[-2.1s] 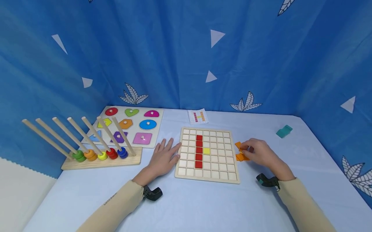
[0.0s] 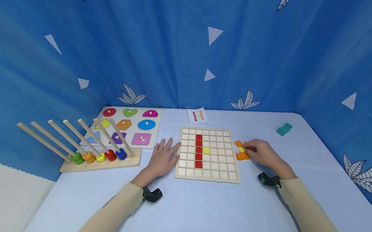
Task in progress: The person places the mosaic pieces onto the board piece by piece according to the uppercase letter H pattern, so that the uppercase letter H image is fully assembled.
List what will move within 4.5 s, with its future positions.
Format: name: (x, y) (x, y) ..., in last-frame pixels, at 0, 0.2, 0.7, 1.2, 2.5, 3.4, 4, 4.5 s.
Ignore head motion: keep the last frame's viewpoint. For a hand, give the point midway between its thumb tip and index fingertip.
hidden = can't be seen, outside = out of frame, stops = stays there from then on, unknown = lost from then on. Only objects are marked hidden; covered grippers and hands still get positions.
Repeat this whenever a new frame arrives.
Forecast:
yellow square tile: (242, 150) (242, 150) (243, 150) (243, 150) (243, 148) (227, 145) (217, 147) (214, 149)
right hand: (245, 151) (245, 151) (245, 152) (244, 152) (243, 151) (226, 149) (216, 150) (213, 152)

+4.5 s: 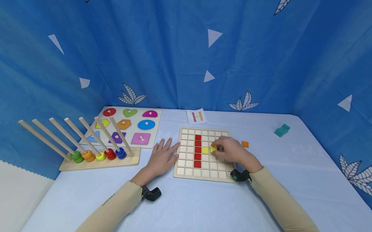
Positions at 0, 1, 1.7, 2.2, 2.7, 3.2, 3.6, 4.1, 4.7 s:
right hand: (212, 152) (212, 152) (212, 153) (212, 153) (216, 150) (237, 147) (242, 145) (245, 146) (246, 146)

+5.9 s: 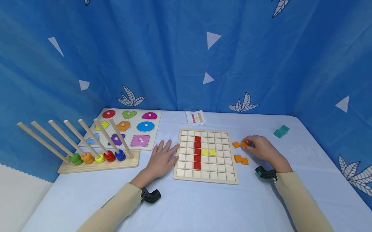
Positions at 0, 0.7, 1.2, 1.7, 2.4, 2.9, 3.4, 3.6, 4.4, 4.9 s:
orange square tile: (244, 144) (229, 139) (220, 137) (219, 138) stops
right hand: (243, 147) (228, 141) (219, 140) (218, 140) (218, 140) (218, 141) (218, 141) (220, 140) (233, 143) (235, 143)

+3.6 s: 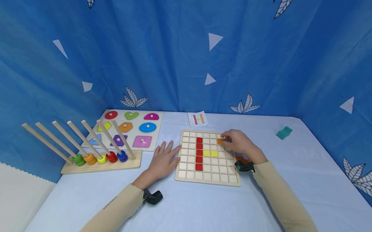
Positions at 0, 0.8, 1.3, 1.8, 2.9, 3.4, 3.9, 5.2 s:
orange square tile: (237, 146) (237, 146) (237, 146) (238, 146) (239, 145) (239, 145) (239, 145) (227, 144)
right hand: (222, 142) (235, 144) (237, 144) (239, 146) (238, 148) (239, 148) (238, 148) (226, 147)

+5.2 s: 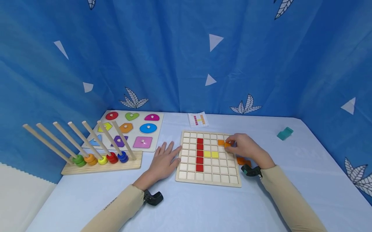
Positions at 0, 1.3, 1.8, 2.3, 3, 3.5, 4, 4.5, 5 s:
right hand: (226, 148) (221, 149) (221, 149) (221, 149) (221, 149) (225, 150) (235, 156) (240, 159) (240, 163)

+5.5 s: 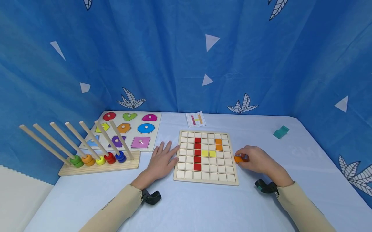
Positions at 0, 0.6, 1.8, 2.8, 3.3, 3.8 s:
orange square tile: (238, 159) (238, 159) (238, 158) (230, 153) (222, 151) (221, 153)
right hand: (238, 162) (238, 162) (238, 162) (229, 156) (222, 154) (220, 156)

